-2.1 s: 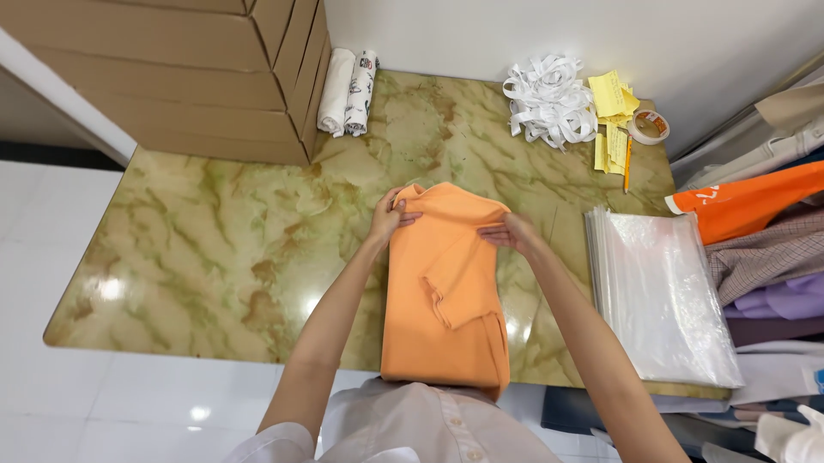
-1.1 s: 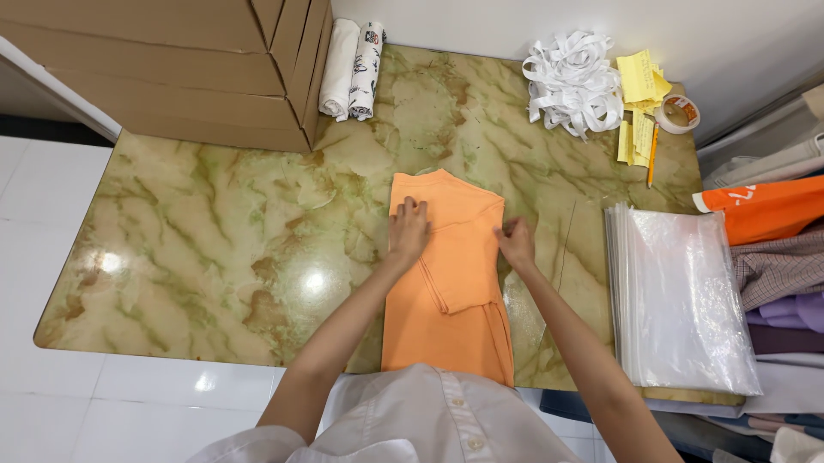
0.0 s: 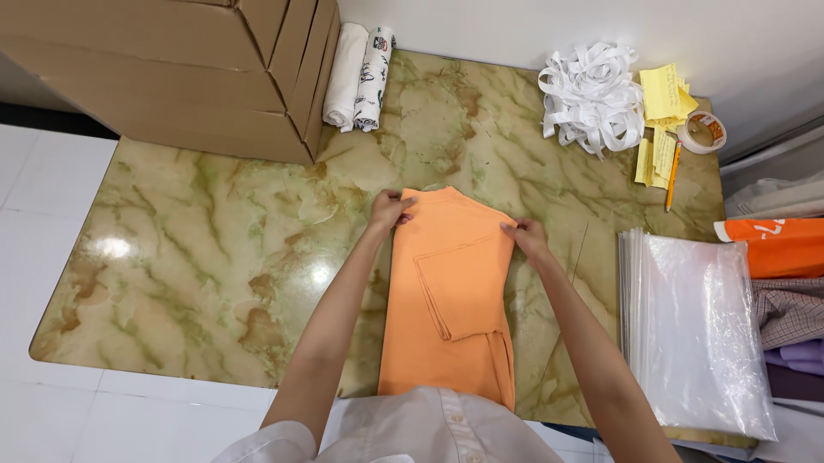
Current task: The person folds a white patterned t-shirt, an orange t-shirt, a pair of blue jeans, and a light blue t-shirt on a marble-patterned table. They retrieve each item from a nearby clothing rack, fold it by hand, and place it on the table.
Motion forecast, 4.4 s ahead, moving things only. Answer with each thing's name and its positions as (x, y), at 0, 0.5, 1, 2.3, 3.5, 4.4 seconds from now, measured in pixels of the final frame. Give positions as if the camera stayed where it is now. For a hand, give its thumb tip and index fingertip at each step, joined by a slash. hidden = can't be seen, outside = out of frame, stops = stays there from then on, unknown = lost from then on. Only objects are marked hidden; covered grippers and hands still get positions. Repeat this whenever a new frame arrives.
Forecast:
orange t-shirt: (449, 293) (454, 311) (453, 313) (457, 338) (458, 318) (451, 318)
left hand: (416, 198)/(398, 193) (406, 245)/(410, 239) (418, 248)/(415, 229) (424, 285)/(422, 272) (431, 238)/(430, 236) (434, 262)/(437, 234)
right hand: (496, 225)/(506, 222) (519, 258)/(517, 248) (512, 252)/(510, 236) (515, 299)/(515, 282) (509, 274)/(519, 257) (508, 281)/(503, 248)

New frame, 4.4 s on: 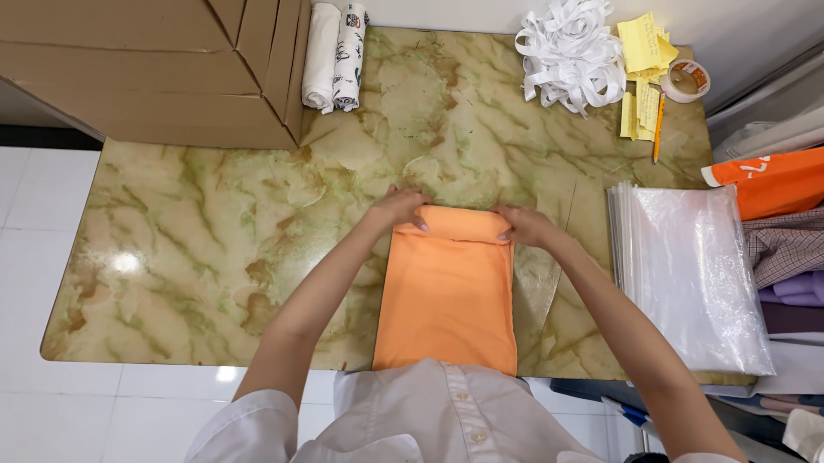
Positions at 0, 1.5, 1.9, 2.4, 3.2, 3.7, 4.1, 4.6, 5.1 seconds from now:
orange t-shirt: (448, 283) (451, 293) (457, 284) (458, 276) (455, 285) (459, 281) (460, 282) (460, 282) (465, 264)
left hand: (427, 231)/(428, 206) (441, 256)/(441, 224) (449, 221)/(449, 206) (455, 235)/(456, 195) (434, 234)/(441, 224) (458, 242)/(458, 210) (459, 240)/(457, 213) (466, 245)/(458, 220) (458, 227)/(461, 204)
right hand: (499, 242)/(492, 212) (469, 265)/(470, 230) (478, 238)/(474, 207) (468, 221)/(467, 197) (478, 248)/(475, 216) (469, 238)/(471, 212) (471, 236)/(471, 213) (470, 252)/(473, 220) (482, 241)/(490, 207)

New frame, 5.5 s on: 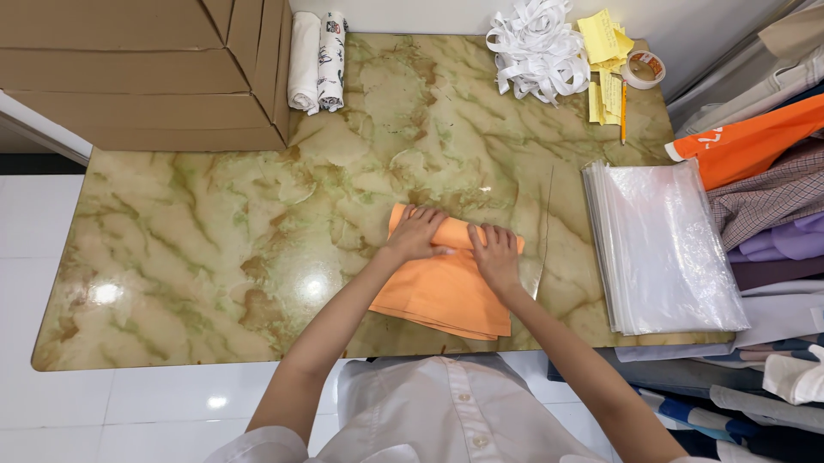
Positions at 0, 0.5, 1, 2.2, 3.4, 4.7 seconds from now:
orange t-shirt: (448, 268) (454, 274) (456, 264) (449, 253) (456, 238) (455, 243)
left hand: (451, 252)/(446, 219) (442, 241)/(441, 227) (445, 255)/(444, 219) (438, 281)/(440, 274) (405, 236)/(399, 236) (387, 248)/(380, 233)
right hand: (471, 250)/(470, 225) (466, 264)/(468, 228) (473, 255)/(463, 223) (464, 245)/(470, 218) (472, 250)/(471, 217) (457, 257)/(459, 247)

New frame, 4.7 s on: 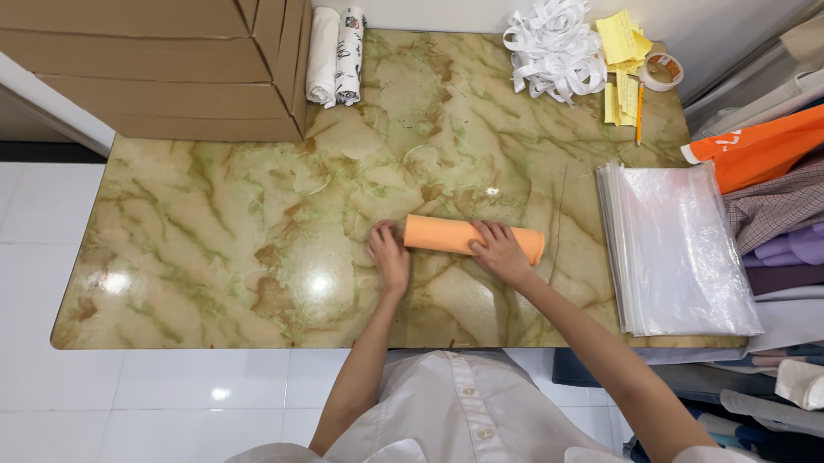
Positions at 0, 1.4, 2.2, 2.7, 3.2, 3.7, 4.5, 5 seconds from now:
orange t-shirt: (471, 238) (482, 211) (400, 89) (386, 63) (379, 46) (380, 60) stops
left hand: (401, 242)/(394, 227) (470, 232)/(454, 207) (412, 104)/(388, 103) (407, 93)/(402, 63) (392, 102)/(393, 76) (427, 166)/(416, 149) (463, 222)/(458, 205) (810, 337)/(817, 335)
right hand: (470, 253)/(473, 243) (514, 222)/(522, 177) (462, 181)/(481, 141) (459, 180)/(477, 134) (459, 181)/(477, 135) (475, 175)/(483, 150) (593, 285)/(586, 275) outside

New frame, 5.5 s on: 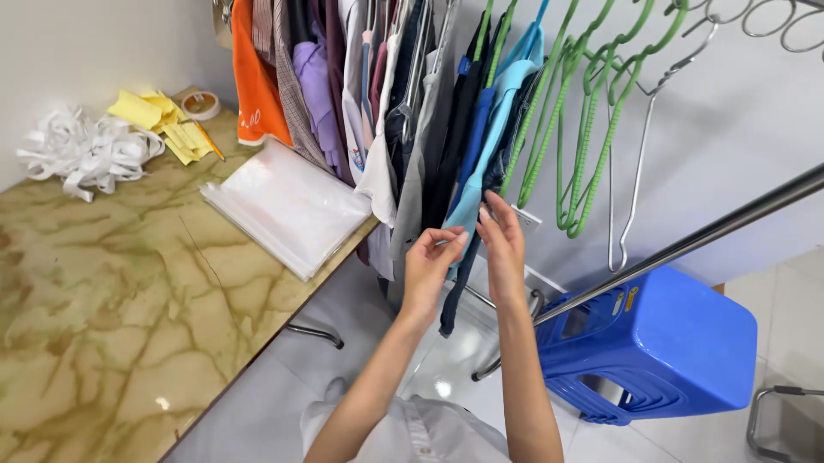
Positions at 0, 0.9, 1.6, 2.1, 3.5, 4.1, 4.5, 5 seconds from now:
blue jeans: (483, 212) (483, 212) (513, 250) (538, 247) (464, 252) (425, 237) (425, 236) (411, 267)
green plastic hanger: (538, 109) (571, 112) (580, 105) (591, 110) (517, 74) (516, 87) (470, 58) (537, 129)
left hand: (465, 238)/(458, 238) (488, 231)/(478, 231) (545, 213)/(563, 179) (556, 196)/(559, 170) (470, 185)/(460, 183) (407, 162)/(391, 165) (407, 159)/(392, 161) (424, 187)/(413, 187)
right hand: (483, 213)/(490, 193) (572, 192)/(571, 188) (571, 197)/(572, 184) (582, 201)/(586, 207) (491, 153)/(513, 140) (533, 136)/(537, 126) (512, 148)/(514, 141) (477, 210)/(477, 198)

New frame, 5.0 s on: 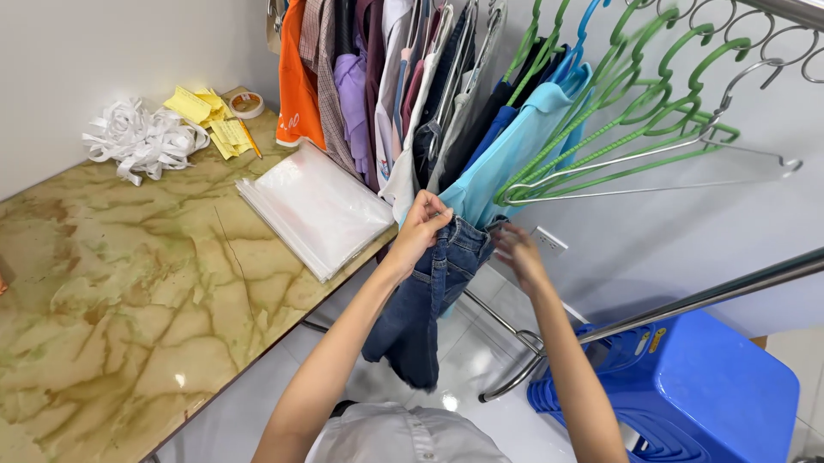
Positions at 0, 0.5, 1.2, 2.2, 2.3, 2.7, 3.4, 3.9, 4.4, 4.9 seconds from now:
blue jeans: (427, 289) (414, 317) (542, 368) (491, 347) (485, 347) (472, 357) (568, 364) (431, 334) (223, 344) (85, 299)
left hand: (449, 211)/(438, 209) (450, 248)/(439, 236) (505, 339)/(520, 272) (446, 303)/(432, 297) (475, 309)/(464, 306) (480, 280)/(487, 284) (539, 341)/(544, 294) (424, 316)/(418, 304) (187, 356)/(172, 316) (6, 258)/outside
right hand: (502, 236)/(504, 224) (430, 269)/(447, 268) (573, 338)/(583, 326) (565, 315)/(581, 329) (524, 304)/(533, 318) (462, 344)/(512, 299) (599, 359)/(588, 315) (473, 321)/(477, 281) (262, 293)/(262, 264) (90, 211)/(85, 182)

